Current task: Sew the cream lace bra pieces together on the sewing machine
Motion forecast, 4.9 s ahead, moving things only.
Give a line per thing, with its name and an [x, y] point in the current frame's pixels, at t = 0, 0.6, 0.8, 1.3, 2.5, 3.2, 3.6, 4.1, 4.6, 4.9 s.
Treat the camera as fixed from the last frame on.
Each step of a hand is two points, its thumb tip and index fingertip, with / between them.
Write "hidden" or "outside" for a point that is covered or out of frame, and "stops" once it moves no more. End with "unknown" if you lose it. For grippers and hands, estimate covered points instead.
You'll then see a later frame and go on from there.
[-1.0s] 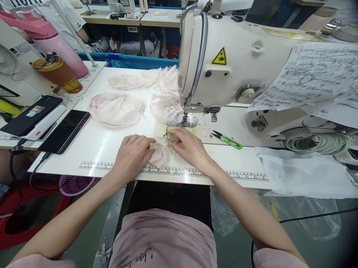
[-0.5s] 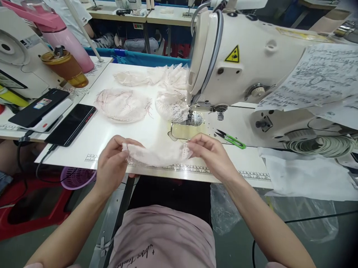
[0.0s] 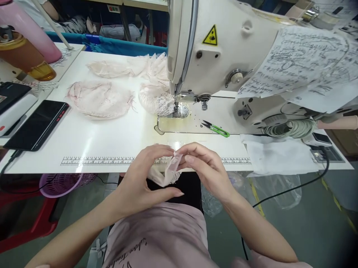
cream lace bra piece: [167, 173] [179, 172] [180, 170] [180, 167] [169, 185] [161, 187] [163, 187] [168, 184] [175, 174] [178, 169]
left hand: [178, 185]/[174, 154] [171, 166]/[180, 170] [168, 168]/[177, 172] [168, 171]/[177, 173] [173, 163]/[174, 162] [181, 170]/[180, 176] [182, 173]/[180, 177] [177, 173]/[176, 179] [171, 172]/[174, 173] [170, 173]/[174, 175]
right hand: [184, 157]/[179, 156] [186, 165]/[183, 162] [189, 168]/[185, 163] [190, 166]/[189, 168] [189, 166]/[181, 165] [189, 165]/[183, 164] [189, 166]/[184, 165] [189, 167]/[183, 165] [182, 175]/[179, 166] [185, 170]/[182, 171]

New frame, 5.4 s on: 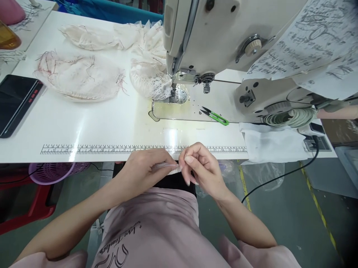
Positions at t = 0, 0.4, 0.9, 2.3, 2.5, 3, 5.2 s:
cream lace bra piece: [171, 168] [154, 188] [162, 181] [178, 180] [177, 179] [179, 174] [148, 190]
left hand: [174, 164]/[172, 171] [173, 168]/[171, 173] [175, 172]/[176, 171] [189, 169]/[184, 177] [187, 172]/[180, 180] [180, 181]/[177, 171] [160, 181]/[143, 194]
right hand: [188, 157]/[188, 161] [209, 160]/[207, 158] [209, 155]/[209, 168] [212, 150]/[210, 170] [220, 151]/[226, 174] [197, 168]/[209, 179] [218, 187]/[217, 181]

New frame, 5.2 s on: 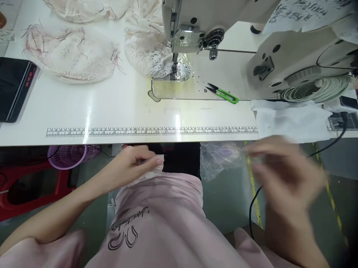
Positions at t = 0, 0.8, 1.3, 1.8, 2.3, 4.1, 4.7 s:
cream lace bra piece: [150, 170] [175, 162] [176, 165] [174, 167] [173, 166] hidden [175, 159]
left hand: [161, 161]/[145, 174] [177, 165]/[179, 169] [174, 152]/[172, 167] [178, 163]/[179, 168] [179, 162]/[185, 162] unknown
right hand: [222, 165]/[221, 158] [180, 155]/[178, 155] [187, 153]/[184, 150] [182, 152]/[181, 155] [184, 158]/[181, 154] unknown

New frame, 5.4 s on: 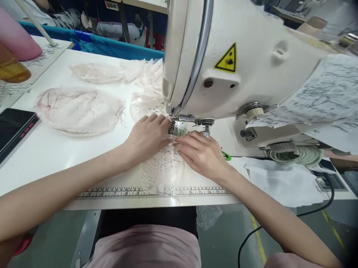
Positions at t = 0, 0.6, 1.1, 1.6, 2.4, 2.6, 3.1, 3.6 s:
cream lace bra piece: [162, 167] [162, 161] [166, 152] [164, 152] [163, 152] [163, 152] [163, 137] [166, 141]
left hand: [169, 138]/[167, 131] [161, 145]/[173, 136] [166, 143]/[174, 132] [167, 141]/[174, 132] [167, 140]/[176, 131] [167, 140]/[174, 130] [167, 173]/[171, 155] [158, 145]/[163, 141]
right hand: [182, 148]/[175, 147] [178, 146]/[175, 139] [179, 145]/[173, 137] [178, 144]/[173, 136] [178, 142]/[174, 135] [178, 142]/[174, 134] [189, 140]/[177, 140] [181, 141]/[175, 142]

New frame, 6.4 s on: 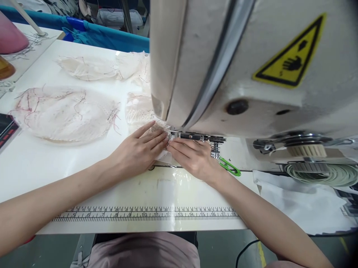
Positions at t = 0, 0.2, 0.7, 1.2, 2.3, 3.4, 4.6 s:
cream lace bra piece: [163, 144] [163, 143] [164, 143] [162, 141] [166, 145] [165, 140] [158, 138]
left hand: [156, 149]/[169, 144] [157, 148]/[169, 142] [161, 151]/[169, 140] [164, 150]/[168, 137] [163, 149]/[167, 139] [162, 147]/[162, 149] [160, 156]/[166, 147]
right hand: [179, 150]/[169, 148] [176, 151]/[167, 148] [176, 150]/[170, 151] [178, 149]/[173, 147] [180, 147]/[174, 142] unknown

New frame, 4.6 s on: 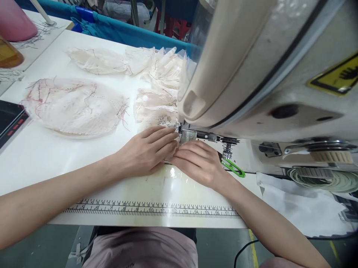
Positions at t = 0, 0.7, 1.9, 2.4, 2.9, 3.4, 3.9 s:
cream lace bra piece: [168, 136] [170, 139] [172, 142] [171, 142] [171, 135] [170, 132] [168, 131]
left hand: [169, 153]/[175, 145] [169, 157]/[180, 143] [171, 155]/[182, 141] [171, 155]/[184, 139] [173, 153]/[177, 150] [173, 146]/[172, 144] [172, 144]/[174, 141]
right hand: [176, 160]/[171, 160] [177, 162]/[173, 160] [186, 155]/[177, 157] [192, 149]/[186, 149] [189, 152]/[180, 152] [185, 149]/[177, 149] [188, 145]/[179, 146]

